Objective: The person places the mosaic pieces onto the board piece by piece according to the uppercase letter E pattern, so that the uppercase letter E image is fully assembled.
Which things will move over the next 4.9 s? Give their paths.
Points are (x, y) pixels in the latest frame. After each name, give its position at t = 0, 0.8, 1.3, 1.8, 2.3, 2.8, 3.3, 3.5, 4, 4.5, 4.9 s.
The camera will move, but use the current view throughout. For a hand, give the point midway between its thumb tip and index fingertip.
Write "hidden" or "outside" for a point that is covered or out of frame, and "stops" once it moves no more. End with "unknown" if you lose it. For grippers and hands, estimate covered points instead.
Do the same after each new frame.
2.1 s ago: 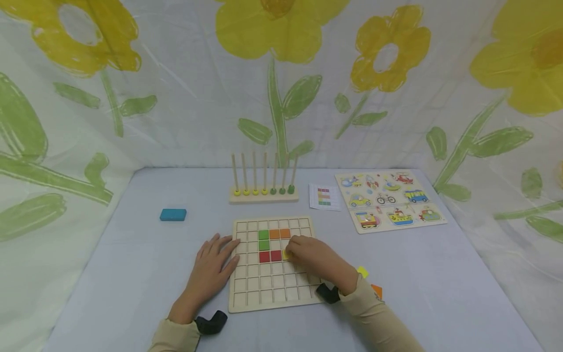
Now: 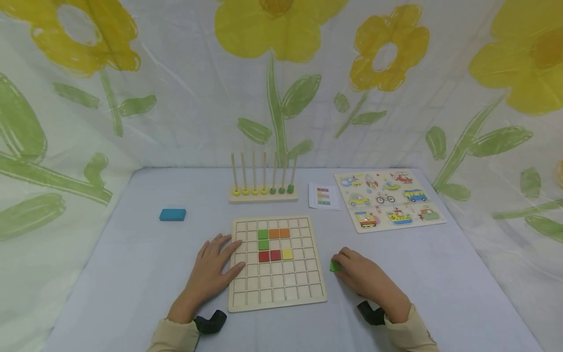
green square tile: (335, 266) (301, 261) (275, 266) (267, 269) stops
yellow square tile: (361, 272) (361, 272) (361, 272) (361, 272) (361, 272) (361, 272) (361, 272) (361, 272) (361, 272) (357, 271) (336, 262)
red square tile: hidden hidden (365, 290) (365, 290) (365, 290) (365, 290) (365, 290) (364, 289) (362, 285) (359, 282) (343, 272)
right hand: (330, 269) (298, 265) (274, 269) (265, 272) (262, 272) (262, 272) (280, 264) (300, 262) (349, 278) (351, 279) (330, 270)

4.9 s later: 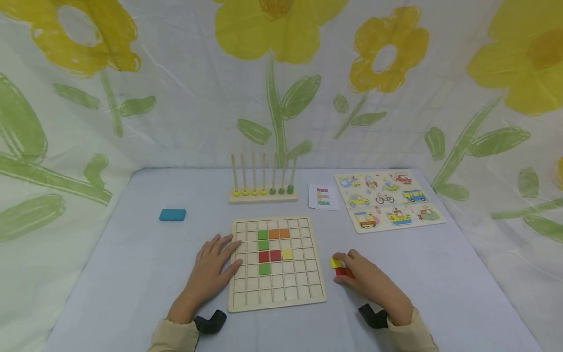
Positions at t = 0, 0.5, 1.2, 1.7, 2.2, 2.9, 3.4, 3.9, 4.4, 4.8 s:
yellow square tile: (336, 262) (333, 260) (329, 258) (300, 258) (272, 274) (264, 283) stops
orange square tile: (370, 287) (370, 287) (370, 287) (370, 287) (370, 287) (370, 287) (370, 287) (370, 287) (358, 278) (353, 273)
right hand: (330, 270) (326, 265) (325, 260) (296, 261) (269, 277) (261, 285) (261, 286) (274, 279) (324, 267) (346, 275)

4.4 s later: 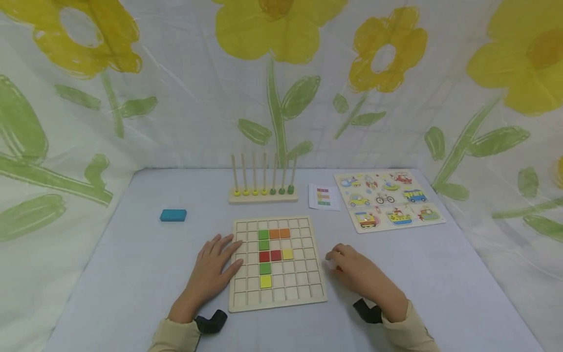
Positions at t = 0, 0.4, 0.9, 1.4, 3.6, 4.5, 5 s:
orange square tile: (353, 273) (353, 273) (349, 269) (349, 265) (278, 280) stops
right hand: (325, 267) (347, 275) (343, 272) (344, 269) (274, 285) (309, 273) (329, 270)

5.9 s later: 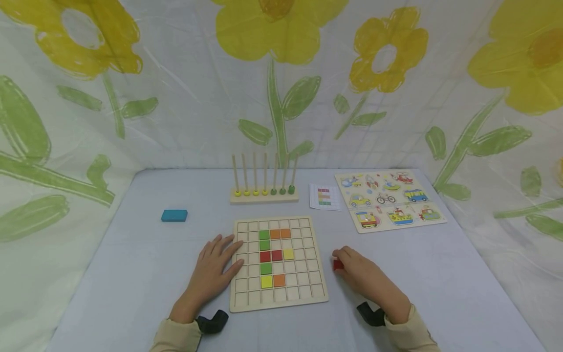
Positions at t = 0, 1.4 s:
red square tile: (338, 264) (290, 279)
right hand: (331, 266) (285, 284)

